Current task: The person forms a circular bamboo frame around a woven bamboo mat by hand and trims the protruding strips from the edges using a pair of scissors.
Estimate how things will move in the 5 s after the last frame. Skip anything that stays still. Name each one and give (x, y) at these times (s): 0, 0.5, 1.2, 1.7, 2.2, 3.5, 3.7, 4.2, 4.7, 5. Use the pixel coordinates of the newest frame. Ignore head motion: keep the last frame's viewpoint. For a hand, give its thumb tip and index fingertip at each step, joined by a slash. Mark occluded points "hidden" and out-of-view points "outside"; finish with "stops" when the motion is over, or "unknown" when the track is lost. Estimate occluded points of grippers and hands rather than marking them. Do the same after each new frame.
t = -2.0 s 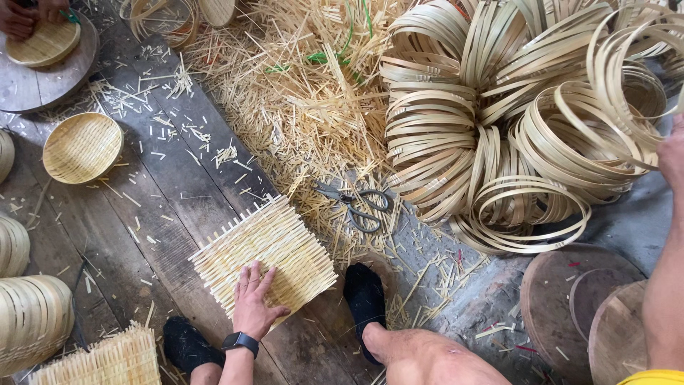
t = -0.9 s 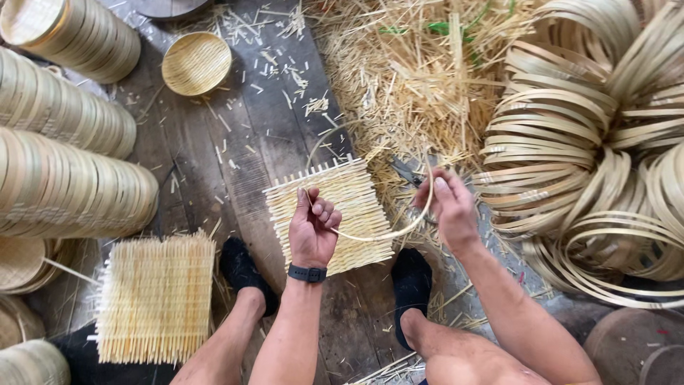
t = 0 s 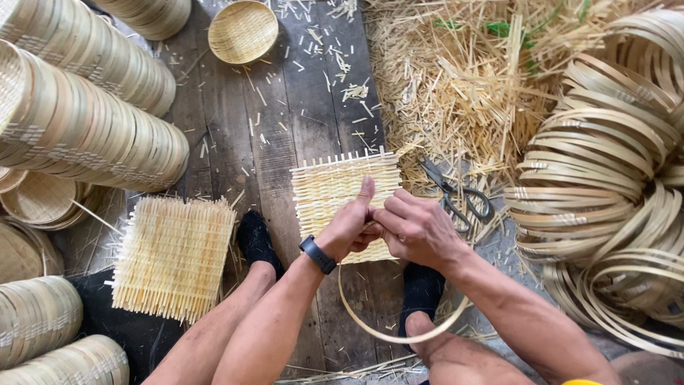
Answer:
bamboo hoop: (404, 278) (399, 251) (369, 205) (370, 207) (370, 203) (353, 202) stops
left hand: (362, 175)/(372, 225) (337, 184)/(356, 204) (311, 175)/(315, 194) (303, 177)/(308, 195) (302, 181)/(311, 199) (314, 208)/(307, 204) stops
right hand: (385, 224)/(376, 212) (397, 199)/(398, 185) (433, 184)/(416, 199) (436, 184)/(433, 213) (436, 194)/(426, 216) (393, 191)/(397, 185) stops

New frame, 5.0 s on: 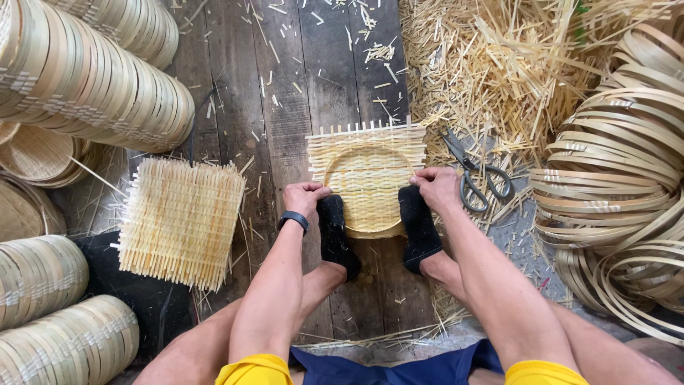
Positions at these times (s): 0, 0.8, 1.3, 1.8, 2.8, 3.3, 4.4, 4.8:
woven bamboo mat: (367, 180) (378, 169) (373, 190) (371, 191) (367, 194) (367, 194) (362, 193) (362, 200)
bamboo hoop: (370, 189) (377, 179) (373, 190) (371, 191) (367, 194) (367, 194) (362, 193) (362, 205)
left hand: (328, 190)/(322, 186) (365, 141)/(365, 140) (363, 142)/(361, 146) (365, 141)/(358, 153) (332, 166)/(335, 170) (337, 142)/(337, 157) (382, 167)/(374, 146) (349, 241)/(357, 225)
right hand: (413, 179)/(418, 173) (356, 217)/(354, 184) (375, 141)/(386, 159) (390, 141)/(393, 165) (337, 147)/(352, 149) (501, 151)/(511, 153) (480, 323)/(477, 327) (463, 257)/(461, 259)

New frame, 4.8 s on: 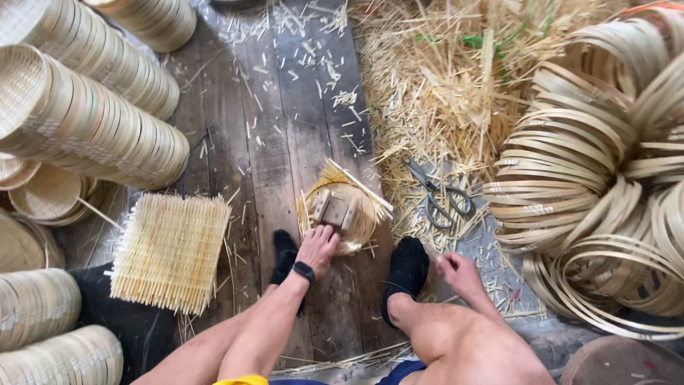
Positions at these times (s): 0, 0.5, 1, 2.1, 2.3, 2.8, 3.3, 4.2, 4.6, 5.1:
woven bamboo mat: (341, 212) (355, 204) (354, 203) (365, 214) (360, 211) stops
bamboo hoop: (341, 216) (356, 210) (354, 205) (365, 214) (360, 211) stops
large metal scissors: (438, 195) (451, 200) (417, 211) (400, 201) (408, 200) stops
round wooden mold with feet: (339, 215) (355, 210) (355, 202) (367, 214) stops
left hand: (332, 250)/(337, 234) (373, 215)/(336, 181) (373, 213)/(343, 178) (377, 234)/(371, 186) (378, 225)/(344, 186) (380, 208)/(338, 189) (384, 215)/(353, 191) (378, 231)/(372, 197) (382, 224)/(351, 185) (369, 233)/(366, 189)
right hand: (441, 260)/(441, 263) (458, 230)/(469, 215) (416, 220)/(435, 209) (423, 198)/(426, 196) (422, 200)/(432, 195) (418, 202)/(429, 196) (413, 202)/(427, 195) (410, 202)/(422, 194) (415, 210)/(427, 200) (415, 201)/(428, 193)

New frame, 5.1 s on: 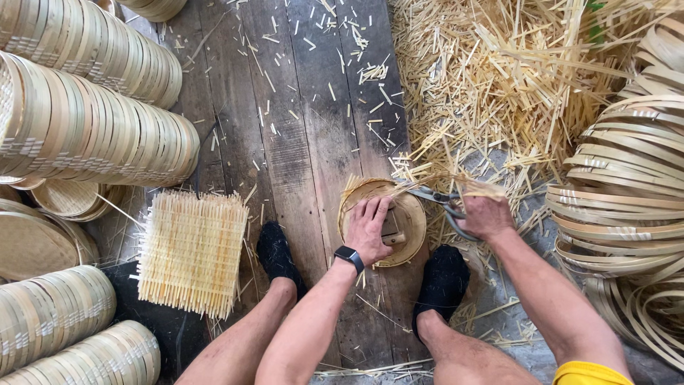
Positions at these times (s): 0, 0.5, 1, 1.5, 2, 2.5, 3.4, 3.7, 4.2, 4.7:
woven bamboo mat: (383, 222) (382, 222) (385, 222) (386, 225) (382, 226) (381, 229) (378, 234) (374, 233) (379, 231) (385, 232)
bamboo hoop: (383, 222) (382, 222) (385, 222) (386, 225) (382, 226) (381, 229) (378, 234) (374, 233) (379, 231) (385, 232)
large metal scissors: (442, 201) (439, 198) (433, 201) (425, 197) (424, 197) (424, 202) (420, 205) (425, 203) (478, 183) (482, 188)
round wooden mold with feet: (385, 225) (385, 220) (386, 223) (386, 228) (382, 227) (380, 230) (385, 236) (379, 235) (376, 237) (379, 241)
left hand: (393, 246)/(390, 197) (399, 235)/(363, 191) (385, 242)/(385, 192) (378, 250)/(398, 204) (393, 250)/(398, 220) (396, 254)/(401, 240) (389, 253)/(378, 208) (383, 252)/(382, 205) (373, 201)/(364, 188) (387, 198)/(381, 195)
right hand: (453, 203)/(469, 191) (448, 205)/(471, 193) (443, 204)/(463, 198) (447, 202)/(459, 196) (446, 203)/(457, 195) (439, 206)/(454, 199) (428, 217)/(448, 195) (446, 207)/(456, 202) (460, 214)/(479, 195) (416, 226)/(421, 225)

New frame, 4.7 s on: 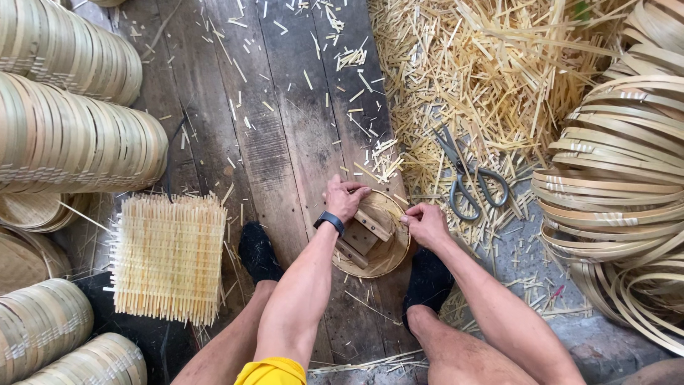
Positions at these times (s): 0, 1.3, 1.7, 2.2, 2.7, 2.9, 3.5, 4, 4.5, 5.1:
woven bamboo mat: (370, 233) (359, 220) (355, 217) (358, 234) (337, 225) (332, 221) outside stops
bamboo hoop: (370, 233) (359, 220) (355, 217) (358, 234) (337, 225) (332, 221) outside stops
round wooden mold with feet: (366, 235) (361, 217) (364, 216) (371, 230) (372, 233) (386, 220) (389, 227) (354, 222) (348, 223) hidden
woven bamboo mat: (169, 258) (169, 258) (169, 258) (169, 258) (169, 258) (169, 258) (169, 258) (169, 258) (159, 259) (347, 223)
left hand: (371, 190)/(365, 187) (343, 241)/(347, 239) (338, 242)/(328, 223) (344, 207)/(348, 200) (292, 212)/(309, 214) (302, 238)/(309, 237) (345, 196)/(357, 205) (273, 227)/(259, 215) (195, 262)/(188, 248) (357, 286)/(361, 263)
right hand: (402, 218)/(408, 216) (395, 234)/(395, 237) (385, 238)/(417, 191) (360, 260)/(386, 205) (376, 267)/(395, 202) (392, 257)/(419, 193) (410, 253)/(421, 197) (388, 219)/(383, 215) (398, 226)/(389, 232) (400, 216)/(400, 209)

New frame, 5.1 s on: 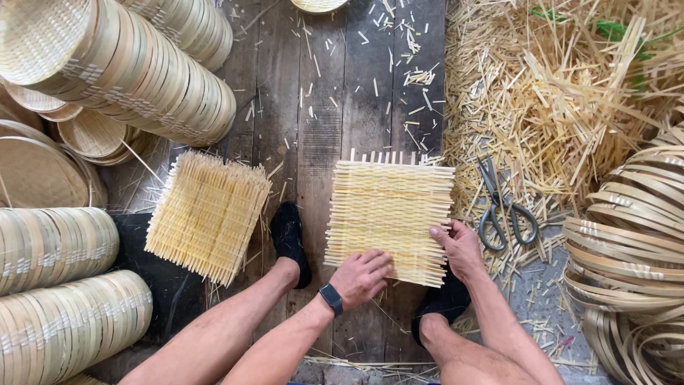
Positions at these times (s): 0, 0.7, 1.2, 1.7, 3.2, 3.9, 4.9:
woven bamboo mat: (389, 220) (393, 215) (405, 217) stops
bamboo hoop: hidden hidden hidden outside (484, 294) (465, 312) (402, 223)
left hand: (384, 282)/(394, 261) (349, 220)/(342, 213) (339, 200)/(311, 190) (327, 190)/(303, 180) (420, 229)/(437, 228) (385, 187)/(395, 234) (338, 172)/(339, 192)
right hand: (434, 229)/(434, 223) (451, 231)/(459, 223) outside outside (483, 251)/(500, 230) (418, 232)/(416, 227) (482, 185)/(463, 207)

